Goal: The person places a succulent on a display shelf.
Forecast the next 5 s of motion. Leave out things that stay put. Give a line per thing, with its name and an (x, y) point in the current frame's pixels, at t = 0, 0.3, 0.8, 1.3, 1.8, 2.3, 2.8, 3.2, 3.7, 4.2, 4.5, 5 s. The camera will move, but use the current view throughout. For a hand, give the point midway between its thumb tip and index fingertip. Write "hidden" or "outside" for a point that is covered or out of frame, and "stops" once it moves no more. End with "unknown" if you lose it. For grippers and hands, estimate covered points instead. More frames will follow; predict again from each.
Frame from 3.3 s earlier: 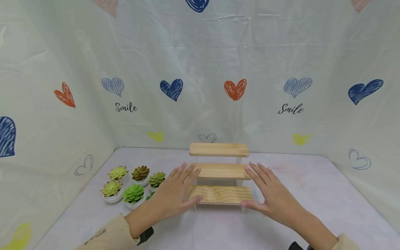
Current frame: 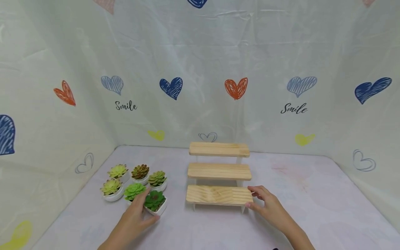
dark green succulent in square white pot: (156, 203) (156, 204) (154, 203) (153, 203) (153, 203) (167, 197) (191, 191) (212, 189) (227, 188) (232, 188) stops
left hand: (153, 204) (154, 203) (152, 203) (151, 204) (150, 202) (166, 196) (188, 191) (209, 189) (224, 187) (225, 189) stops

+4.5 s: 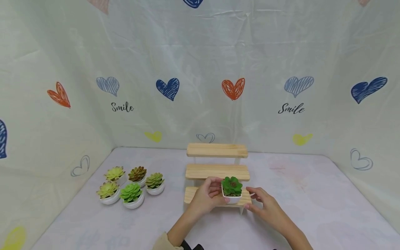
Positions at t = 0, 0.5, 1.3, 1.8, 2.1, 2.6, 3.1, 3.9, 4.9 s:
left hand: (225, 191) (225, 191) (210, 189) (177, 189) (153, 186) (123, 186) (123, 194) (129, 194) (130, 196)

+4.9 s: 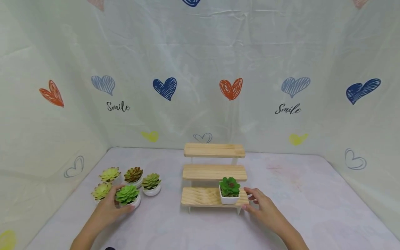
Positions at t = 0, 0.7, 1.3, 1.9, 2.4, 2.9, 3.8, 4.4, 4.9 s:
bright green succulent in round white pot: (128, 197) (129, 191) (147, 186) (180, 186) (195, 188) (200, 190) (206, 189) stops
left hand: (126, 197) (127, 191) (145, 187) (180, 186) (195, 188) (201, 191) stops

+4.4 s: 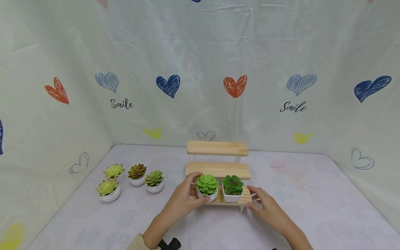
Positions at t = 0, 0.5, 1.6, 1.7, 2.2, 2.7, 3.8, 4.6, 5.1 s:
olive green succulent in round white pot: (154, 181) (154, 181) (154, 181) (154, 181) (154, 181) (155, 181) (160, 184) stops
left hand: (205, 188) (203, 187) (170, 174) (168, 173) (158, 173) (155, 175) (157, 186) stops

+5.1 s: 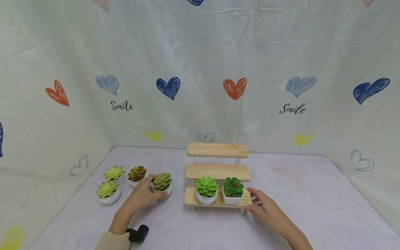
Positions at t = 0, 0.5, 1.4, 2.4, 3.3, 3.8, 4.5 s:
olive green succulent in round white pot: (162, 184) (165, 175) (200, 163) (226, 164) (231, 165) stops
left hand: (160, 188) (163, 177) (199, 166) (220, 166) (225, 167) (216, 166) (177, 171)

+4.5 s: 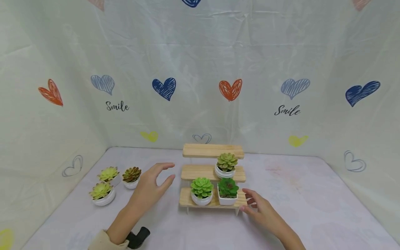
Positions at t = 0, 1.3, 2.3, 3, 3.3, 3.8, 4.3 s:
reddish-brown succulent in round white pot: (132, 178) (132, 178) (136, 177) (140, 179) (141, 180) (142, 176) (156, 167)
left hand: (172, 172) (128, 173) (129, 177) (133, 182) (135, 182) (137, 179) (152, 169)

